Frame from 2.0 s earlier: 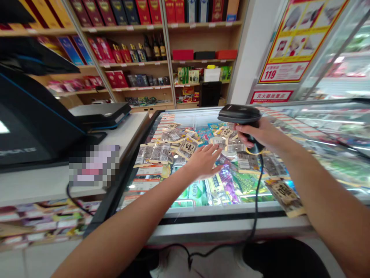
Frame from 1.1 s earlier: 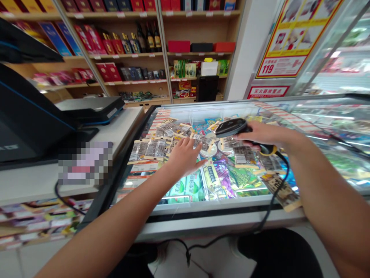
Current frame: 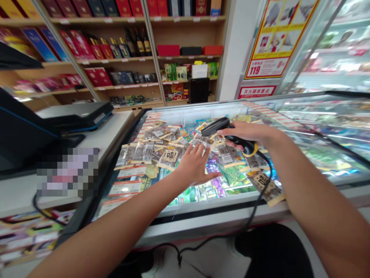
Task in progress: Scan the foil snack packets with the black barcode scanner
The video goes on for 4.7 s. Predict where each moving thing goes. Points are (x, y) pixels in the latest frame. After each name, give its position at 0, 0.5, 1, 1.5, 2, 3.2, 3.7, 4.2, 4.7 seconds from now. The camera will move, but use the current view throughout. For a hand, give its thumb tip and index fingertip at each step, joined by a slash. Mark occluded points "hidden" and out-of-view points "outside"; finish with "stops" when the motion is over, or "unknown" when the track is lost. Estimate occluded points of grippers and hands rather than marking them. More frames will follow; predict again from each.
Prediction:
black barcode scanner: (224, 130) (223, 131) (222, 126) (249, 122) (251, 134) (256, 144) (241, 146) (263, 140) (236, 158)
tan-edged foil snack packet: (199, 144) (199, 146) (201, 143) (189, 145) (186, 141) (186, 141) (186, 141) hidden hidden
tan-edged foil snack packet: hidden hidden hidden hidden (236, 161) (201, 154) (195, 153) hidden hidden
tan-edged foil snack packet: hidden hidden hidden hidden hidden hidden (233, 170) (218, 161) (205, 153)
left hand: (222, 176)/(209, 148) (223, 177)/(209, 149) (222, 176)/(210, 150) (216, 163)/(199, 151) (233, 188)/(234, 163) (219, 165)/(205, 158) (228, 184)/(232, 171) (212, 156)/(211, 160) (195, 140)/(194, 151)
right hand: (215, 136)/(228, 140) (212, 138)/(226, 142) (212, 130)/(223, 137) (239, 122)/(238, 126) (250, 124)/(241, 139) (254, 134)/(243, 146) (242, 138)/(231, 149) (258, 150)/(247, 149) (242, 175)/(249, 174)

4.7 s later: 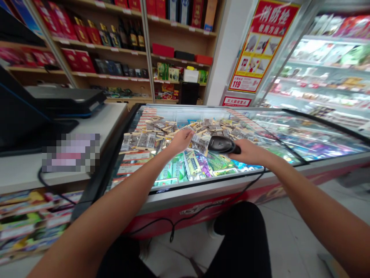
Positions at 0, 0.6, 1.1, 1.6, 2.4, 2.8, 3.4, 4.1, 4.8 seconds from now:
black barcode scanner: (223, 145) (222, 141) (228, 137) (231, 140) (236, 145) (237, 135) (217, 118) (222, 117) (205, 130)
tan-edged foil snack packet: (200, 142) (196, 140) (191, 138) (187, 140) hidden hidden hidden hidden hidden
tan-edged foil snack packet: hidden hidden hidden hidden (204, 144) (202, 139) (183, 144) (186, 150) (186, 150)
tan-edged foil snack packet: hidden hidden hidden hidden hidden hidden hidden (194, 122) (183, 123)
left hand: (194, 132)/(191, 141) (189, 129)/(189, 138) (184, 126)/(184, 134) (198, 144)/(196, 142) (211, 168)/(209, 148) (208, 157)/(205, 142) (192, 155)/(187, 141) (190, 115)/(190, 118) (175, 121)/(174, 124)
right hand: (227, 156)/(231, 156) (225, 153)/(231, 153) (229, 149)/(232, 148) unknown

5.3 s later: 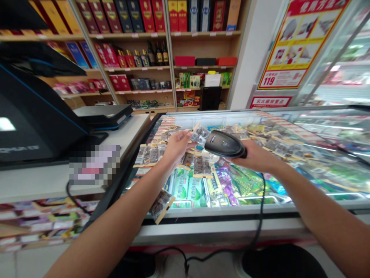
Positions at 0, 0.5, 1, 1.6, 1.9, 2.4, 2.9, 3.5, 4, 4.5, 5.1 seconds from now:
black barcode scanner: (225, 145) (267, 119) (266, 121) (250, 136) (241, 139) (237, 148) (240, 142) (261, 124) (271, 123) (234, 150) (242, 134)
tan-edged foil snack packet: (199, 136) (194, 147) hidden hidden hidden hidden hidden hidden hidden hidden hidden
tan-edged foil snack packet: hidden hidden (238, 138) (192, 130) (188, 139) (195, 149) (193, 148) (190, 143) hidden hidden hidden
tan-edged foil snack packet: hidden hidden hidden hidden hidden hidden hidden hidden (229, 139) (205, 144) (198, 147)
left hand: (191, 133)/(191, 138) (203, 162)/(203, 158) (237, 141)/(240, 137) (184, 131)/(183, 128) (186, 132)/(185, 132) (189, 140)/(196, 141) (187, 137)/(195, 140) (198, 151)/(206, 137) (230, 150)/(221, 138) (197, 152)/(203, 135) (200, 159)/(200, 140)
right hand: (227, 161)/(226, 156) (261, 115)/(257, 123) (260, 116)/(257, 122) (253, 138)/(241, 144) (241, 143)/(234, 149) (238, 152)/(237, 160) (241, 146)/(240, 154) (255, 121)/(256, 128) (269, 125)/(255, 128) (239, 162)/(237, 159) (239, 147)/(238, 142)

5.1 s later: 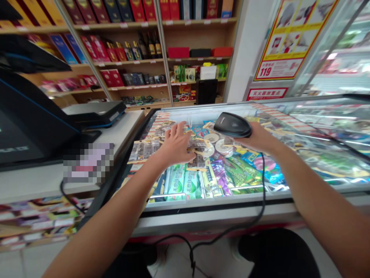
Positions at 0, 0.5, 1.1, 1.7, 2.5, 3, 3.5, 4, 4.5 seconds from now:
black barcode scanner: (233, 127) (243, 114) (235, 123) (224, 138) (261, 113) (258, 114) (237, 129) (230, 133) (255, 117)
tan-edged foil snack packet: hidden (213, 126) (199, 122) (187, 130) (178, 142) (178, 142) hidden hidden hidden
tan-edged foil snack packet: hidden hidden hidden hidden hidden (232, 128) (181, 120) (181, 124) (176, 136)
left hand: (193, 153)/(193, 135) (221, 127)/(210, 121) (196, 122)/(196, 111) (182, 129)/(182, 122) (233, 145)/(234, 133) (230, 139)/(222, 118) (178, 121)/(169, 113) (177, 126)/(165, 125) (174, 137)/(171, 121)
right hand: (230, 140)/(230, 136) (238, 125)/(240, 127) (234, 136)/(233, 133) (225, 149)/(222, 144) (248, 112)/(252, 117) (245, 114)/(249, 118) (229, 139)/(232, 141) (223, 145)/(233, 149) (244, 116)/(245, 120)

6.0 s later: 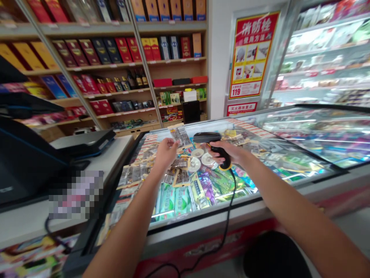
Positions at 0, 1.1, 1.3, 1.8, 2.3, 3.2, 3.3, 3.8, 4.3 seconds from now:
black barcode scanner: (213, 144) (214, 141) (225, 130) (229, 134) (215, 146) (234, 132) (234, 132) (223, 139) (221, 150)
tan-edged foil snack packet: (181, 137) (161, 154) hidden hidden hidden hidden hidden hidden hidden
tan-edged foil snack packet: hidden hidden hidden (214, 155) (196, 155) (178, 163) stops
tan-edged foil snack packet: hidden hidden (241, 166) (241, 166) (241, 166) (237, 162) (236, 162) (206, 157) (197, 154)
left hand: (179, 141)/(173, 145) (161, 152)/(160, 154) (183, 154)/(182, 152) (227, 171)/(217, 159) (220, 164)/(203, 153) (239, 183)/(238, 165) (248, 188)/(246, 169) (219, 171)/(208, 158) (221, 175)/(205, 159)
right hand: (209, 145)/(211, 150) (210, 141)/(212, 145) (224, 128)/(222, 131) (230, 122)/(224, 132) (214, 141)/(212, 150) (235, 123)/(230, 131) (235, 123)/(229, 131) (222, 131)/(219, 139) (216, 144)/(218, 153)

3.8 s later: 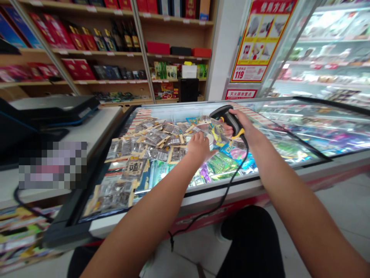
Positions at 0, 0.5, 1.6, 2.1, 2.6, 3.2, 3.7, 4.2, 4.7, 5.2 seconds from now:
black barcode scanner: (227, 118) (224, 129) (259, 120) (252, 139) (251, 137) (236, 114) (234, 116) (228, 123) (228, 121) (222, 122)
tan-edged foil snack packet: (203, 137) (195, 134) (190, 129) (190, 129) (190, 129) hidden hidden hidden hidden hidden
tan-edged foil snack packet: hidden hidden (237, 146) (223, 143) (222, 144) (188, 129) stops
left hand: (217, 152)/(206, 138) (219, 155)/(204, 139) (246, 173)/(245, 151) (245, 169)/(233, 144) (246, 168)/(232, 145) (204, 141)/(197, 132) (216, 130)/(212, 123) (220, 137)/(209, 128) (221, 136)/(209, 129) (217, 136)/(207, 127)
right hand: (227, 109)/(222, 118) (220, 122)/(220, 133) (265, 108)/(251, 120) (243, 139)/(250, 144) (241, 138)/(248, 144) (239, 104)/(229, 112) (238, 107)/(227, 112) (222, 120)/(226, 125) (222, 120)/(225, 125) (213, 121)/(219, 126)

